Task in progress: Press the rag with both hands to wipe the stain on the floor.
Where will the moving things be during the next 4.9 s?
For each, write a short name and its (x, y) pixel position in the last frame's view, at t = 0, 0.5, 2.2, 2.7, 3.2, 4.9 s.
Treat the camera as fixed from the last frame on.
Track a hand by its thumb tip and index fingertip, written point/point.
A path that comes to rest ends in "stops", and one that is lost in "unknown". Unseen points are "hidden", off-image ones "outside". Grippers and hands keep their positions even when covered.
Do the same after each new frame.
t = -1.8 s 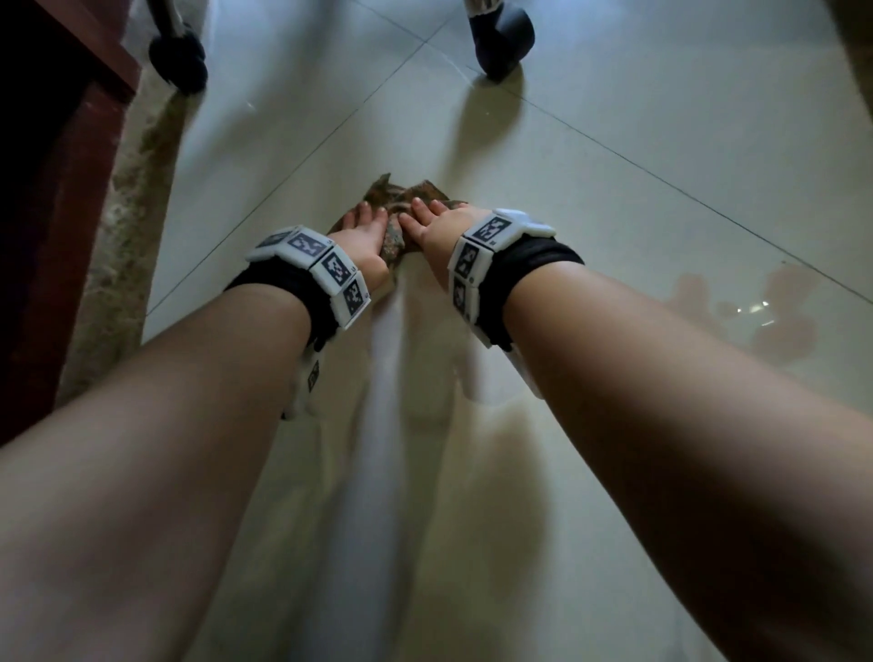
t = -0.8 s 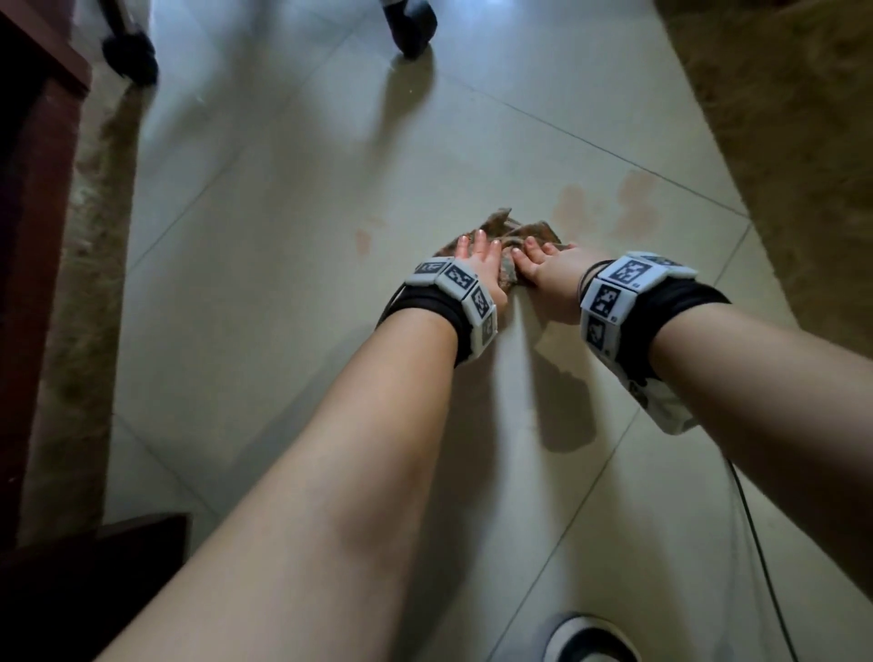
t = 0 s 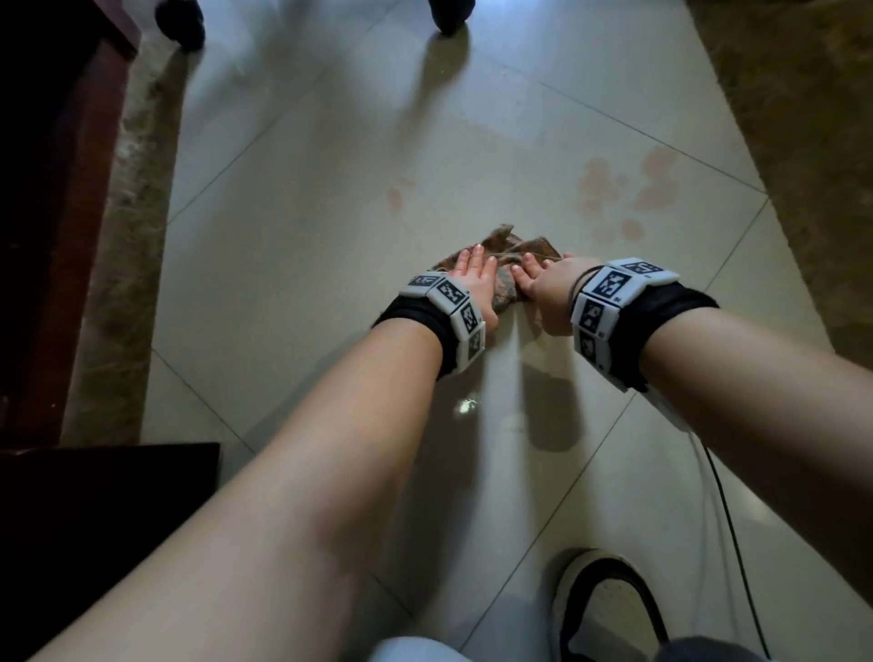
brown patterned rag: (503, 259) (439, 241) (514, 72) (553, 55) (589, 97) (642, 232)
left hand: (483, 324)/(484, 255) (429, 306)/(418, 235) (505, 116)/(489, 71) (542, 101)/(532, 55) (579, 149)/(571, 95) (617, 290)/(625, 221)
right hand: (538, 324)/(515, 259) (465, 258)/(449, 230) unknown

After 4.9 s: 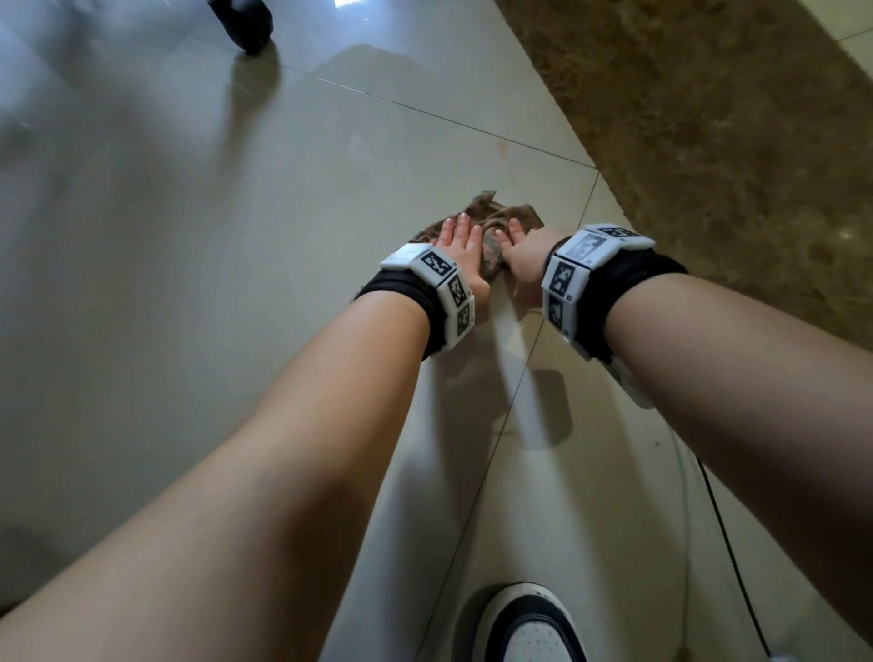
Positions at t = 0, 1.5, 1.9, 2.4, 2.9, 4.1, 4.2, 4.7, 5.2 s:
brown patterned rag: (488, 229) (482, 186) (449, 260) (380, 371) (292, 467) outside outside outside outside
left hand: (478, 294)/(472, 221) (461, 236)/(467, 177) (425, 320)/(432, 249) (361, 450)/(360, 365) (287, 564)/(275, 462) outside outside outside outside
right hand: (510, 296)/(501, 223) (510, 209)/(506, 183) (460, 280)/(466, 254) (427, 429)/(391, 362) (362, 516)/(311, 448) outside outside outside outside

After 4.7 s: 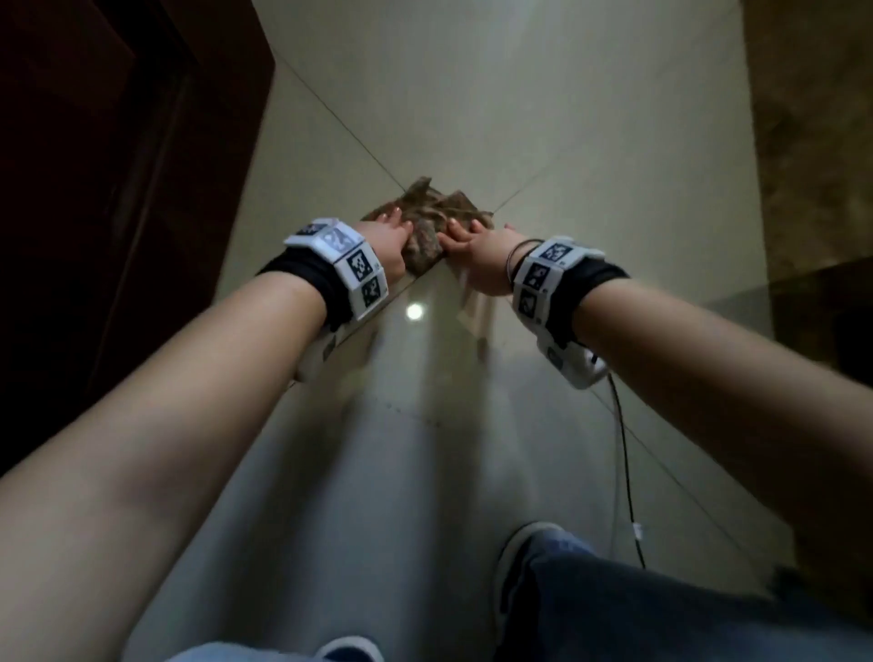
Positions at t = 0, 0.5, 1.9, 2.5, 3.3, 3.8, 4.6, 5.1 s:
brown patterned rag: (427, 220) (427, 284) (468, 316) (526, 250) (575, 282) (572, 331) (500, 355) (416, 404)
left hand: (392, 260)/(405, 214) (384, 320)/(407, 272) (459, 358)/(448, 300) (508, 281)/(507, 234) (549, 301)/(564, 258) (530, 362)/(559, 308) (458, 409)/(482, 337) (364, 467)/(397, 386)
right hand: (467, 270)/(437, 232) (488, 336)/(444, 295) (492, 386)/(480, 316) (537, 299)/(536, 252) (600, 347)/(580, 290) (591, 412)/(582, 336) (533, 432)/(513, 352) (430, 480)/(427, 421)

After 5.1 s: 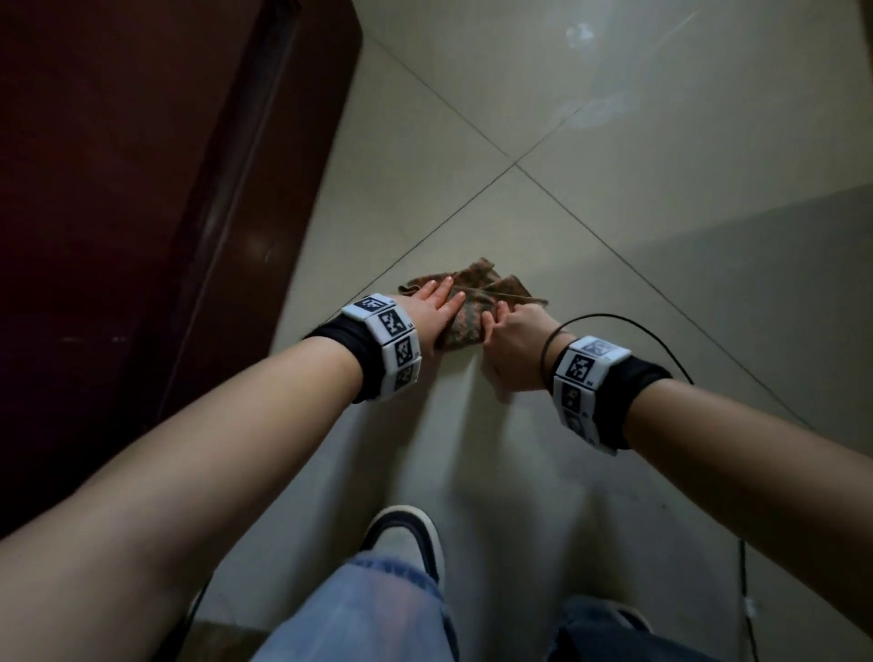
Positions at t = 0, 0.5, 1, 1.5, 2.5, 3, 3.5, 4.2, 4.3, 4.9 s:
brown patterned rag: (473, 299) (424, 289) (359, 218) (357, 224) (384, 358) (403, 375) (409, 404) (414, 510) (417, 528) (433, 613)
left hand: (425, 354)/(457, 288) (429, 342)/(403, 289) (368, 267)/(344, 226) (364, 279)/(341, 231) (363, 414)/(372, 346) (380, 437)/(385, 369) (375, 467)/(399, 393) (352, 549)/(400, 493) (337, 571)/(401, 512) (331, 616)/(424, 583)
right hand: (485, 366)/(485, 319) (448, 384)/(467, 344) (389, 237)/(371, 212) (391, 241)/(369, 212) (441, 417)/(409, 363) (472, 442)/(439, 382) (451, 457)/(420, 396) (466, 583)/(415, 525) (467, 614)/(416, 548) outside/(449, 661)

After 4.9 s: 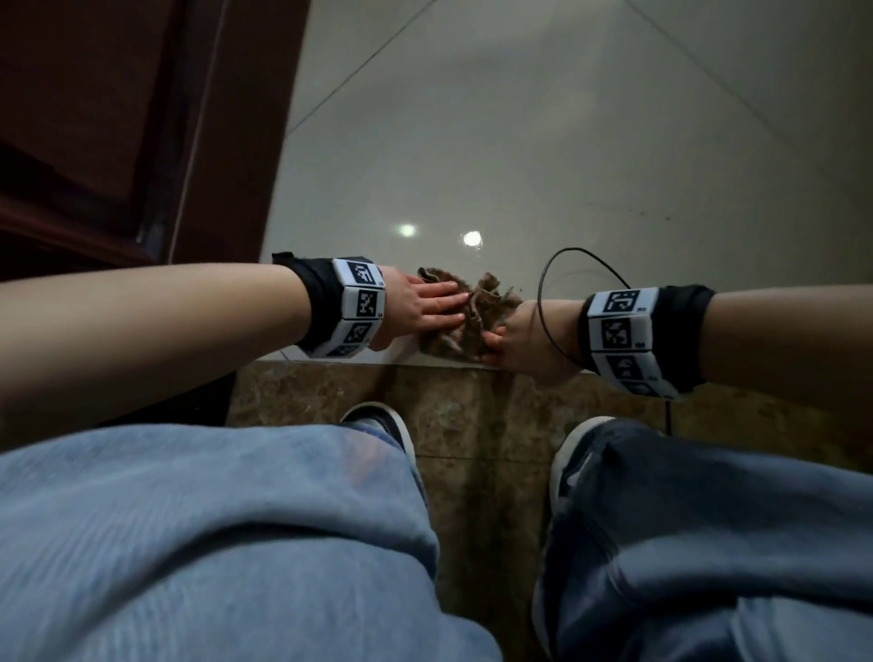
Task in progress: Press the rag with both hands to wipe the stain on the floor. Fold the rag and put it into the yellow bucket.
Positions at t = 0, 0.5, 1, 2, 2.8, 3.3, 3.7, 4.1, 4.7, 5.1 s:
brown patterned rag: (475, 317) (550, 335) (640, 317) (757, 168) (670, 116) (612, 184) (575, 264) (570, 293) (673, 354) (735, 394)
left hand: (382, 330)/(461, 307) (477, 346)/(545, 328) (587, 344)/(643, 299) (716, 198)/(735, 152) (624, 164)/(647, 105) (558, 238)/(593, 174) (510, 306)/(563, 251) (505, 319)/(559, 284) (609, 376)/(671, 349) (721, 396)/(732, 383)
right hand: (519, 368)/(489, 357) (580, 388)/(569, 385) (664, 383)/(625, 349) (761, 242)/(755, 197) (719, 183)/(679, 140) (671, 254)/(617, 221) (649, 336)/(583, 307) (663, 310)/(607, 320) outside/(867, 249) outside

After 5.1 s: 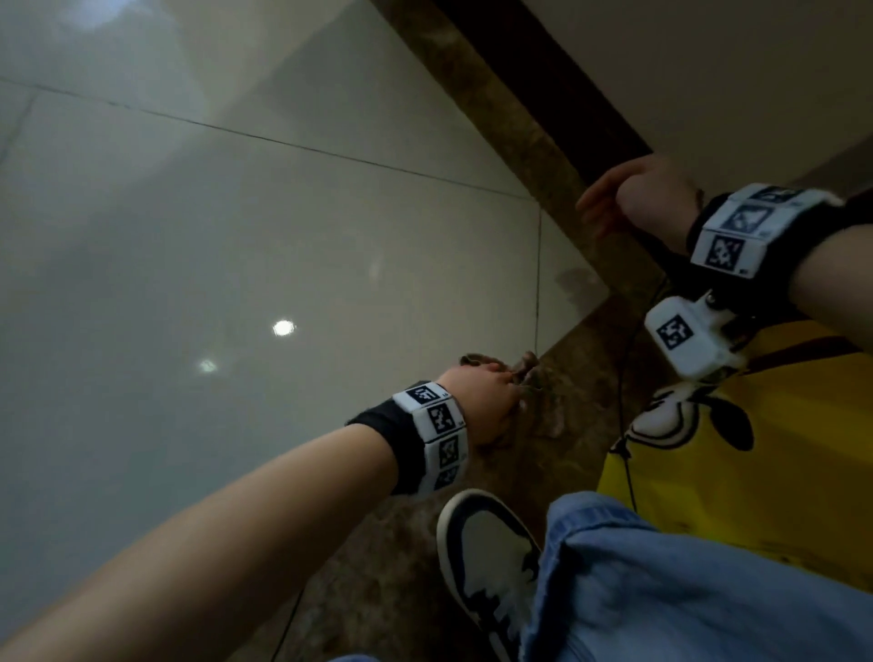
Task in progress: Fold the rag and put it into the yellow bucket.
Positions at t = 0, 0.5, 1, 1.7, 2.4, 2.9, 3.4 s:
brown patterned rag: (524, 390) (562, 330) (634, 216) outside outside outside outside
yellow bag-like bucket with cartoon print: (757, 450) (757, 450) (757, 450) (757, 450) (715, 404) (644, 354) (649, 378)
left hand: (516, 404)/(518, 379) (537, 375)/(544, 356) (686, 162)/(707, 106) unknown
right hand: (632, 204)/(581, 208) (629, 136)/(580, 146) outside outside outside outside (856, 364)/outside

